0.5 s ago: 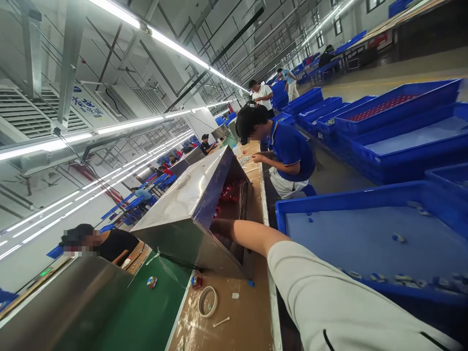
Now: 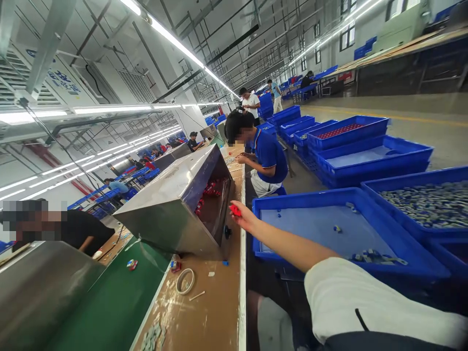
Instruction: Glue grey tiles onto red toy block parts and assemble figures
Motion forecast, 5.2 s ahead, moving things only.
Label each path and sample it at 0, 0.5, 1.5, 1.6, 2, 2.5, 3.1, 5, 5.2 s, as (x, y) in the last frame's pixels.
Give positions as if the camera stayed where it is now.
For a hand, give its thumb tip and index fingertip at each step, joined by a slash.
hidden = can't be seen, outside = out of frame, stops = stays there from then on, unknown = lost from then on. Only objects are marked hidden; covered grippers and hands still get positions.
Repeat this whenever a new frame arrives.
red toy block with grey panels: (235, 210) (218, 293) outside outside outside outside outside hidden outside
red toy block with grey panels: hidden (209, 293) outside outside outside outside outside stops
right hand: (233, 202)/(233, 203) (210, 310)/(202, 298) outside outside outside outside outside outside outside

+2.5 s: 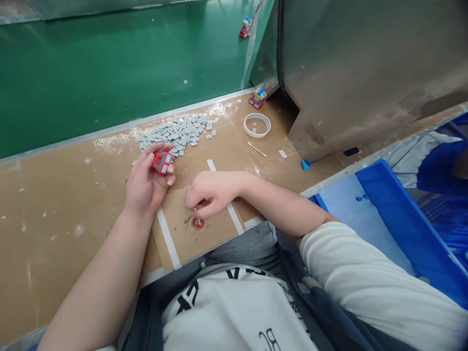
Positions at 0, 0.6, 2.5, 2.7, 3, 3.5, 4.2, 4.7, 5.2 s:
red toy block with grey panels: (163, 162) (166, 167) hidden (173, 181) (162, 173) (153, 167) (154, 165) (166, 169) (171, 169)
glue applicator swab: (197, 219) (199, 219) (184, 174) (186, 175) (197, 219) stops
left hand: (157, 153)/(160, 146) (151, 145)/(175, 164) unknown
right hand: (195, 212)/(208, 208) (193, 219)/(209, 206) (183, 164)/(195, 175) (186, 161)/(201, 174) (191, 219)/(212, 206) (184, 156)/(180, 156) (190, 146)/(193, 149) (174, 157)/(179, 157) (172, 165)/(180, 165)

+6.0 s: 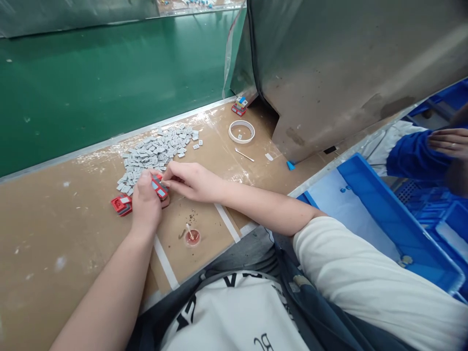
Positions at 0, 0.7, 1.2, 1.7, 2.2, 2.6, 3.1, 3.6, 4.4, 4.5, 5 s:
red toy block with grey panels: (159, 188) (158, 188) (159, 195) (158, 200) (160, 199) (159, 199) (156, 194) (157, 195) (155, 184) (158, 183) (161, 183)
glue applicator swab: (189, 231) (189, 231) (189, 231) (189, 231) (189, 231) (189, 231) (189, 231) (189, 231) (192, 234) (192, 236) (187, 207)
left hand: (147, 165)/(159, 180) (146, 172)/(155, 181) (149, 181)/(159, 191) (149, 187)/(158, 196) (152, 184)/(159, 195) (149, 184)/(157, 195) (149, 172)/(159, 187) (152, 176)/(159, 189) (157, 181)/(160, 177) (160, 178)/(161, 171) (181, 187)/(165, 172)
right hand: (164, 183)/(167, 186) (162, 182)/(161, 178) (162, 198)/(169, 199) (162, 203)/(168, 205) (167, 202)/(171, 203) (167, 201)/(168, 204) (164, 196)/(167, 198) (165, 196)/(165, 199) (181, 235)/(201, 221) (181, 235)/(198, 227) (187, 233)/(200, 232)

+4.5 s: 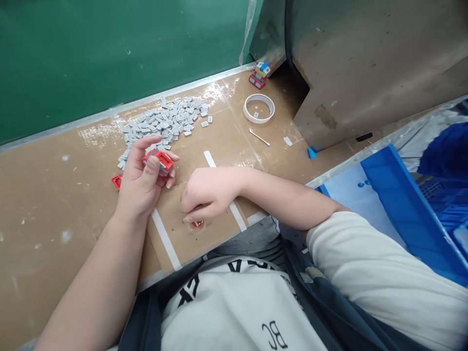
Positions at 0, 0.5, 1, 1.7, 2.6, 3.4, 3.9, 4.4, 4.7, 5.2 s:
red toy block with grey panels: (159, 162) (163, 162) (173, 165) stops
glue applicator swab: (196, 221) (192, 191) (186, 154) (180, 155) (192, 209) (185, 176) (180, 155) (178, 153) (179, 152) (182, 157)
left hand: (160, 156)/(163, 148) (186, 169)/(168, 151) (191, 175)/(179, 151) (190, 174)/(180, 151) (193, 175)/(176, 151) (190, 173)/(177, 150) stops
right hand: (184, 220)/(203, 213) (191, 218)/(205, 219) (187, 135)/(207, 151) (180, 144)/(193, 157) (176, 198)/(202, 197) (188, 213)/(206, 206) (179, 137)/(199, 152) (175, 139)/(195, 152) (175, 137)/(197, 151) (179, 143)/(199, 152)

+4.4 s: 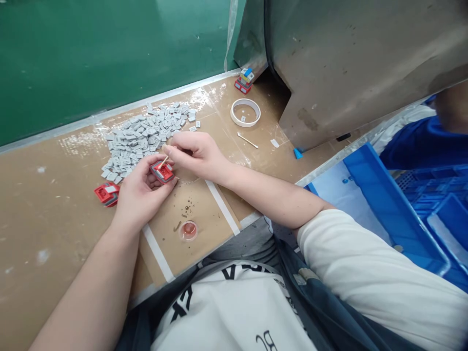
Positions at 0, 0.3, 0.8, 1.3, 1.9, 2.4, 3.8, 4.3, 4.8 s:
red toy block with grey panels: (162, 172) (162, 172) (161, 172) (161, 170) (161, 171) (152, 165) (154, 184) (154, 172) (146, 166)
glue applicator swab: (165, 161) (165, 160) (169, 165) (166, 165) (168, 165) (184, 226) stops
grey and blue toy head piece: hidden hidden hidden hidden hidden hidden hidden (386, 220) (168, 138)
left hand: (179, 179)/(168, 157) (179, 179)/(169, 159) (179, 179)/(168, 158) (178, 178)/(167, 157) (179, 179)/(166, 157) (176, 174)/(160, 152) (165, 209)/(168, 165) (176, 188)/(162, 157) (168, 176)/(151, 150)
right hand: (161, 146)/(183, 159) (161, 144)/(185, 157) (166, 150)/(187, 158) (161, 152)/(185, 161) (165, 151)/(186, 159) (181, 234)/(202, 217) unknown

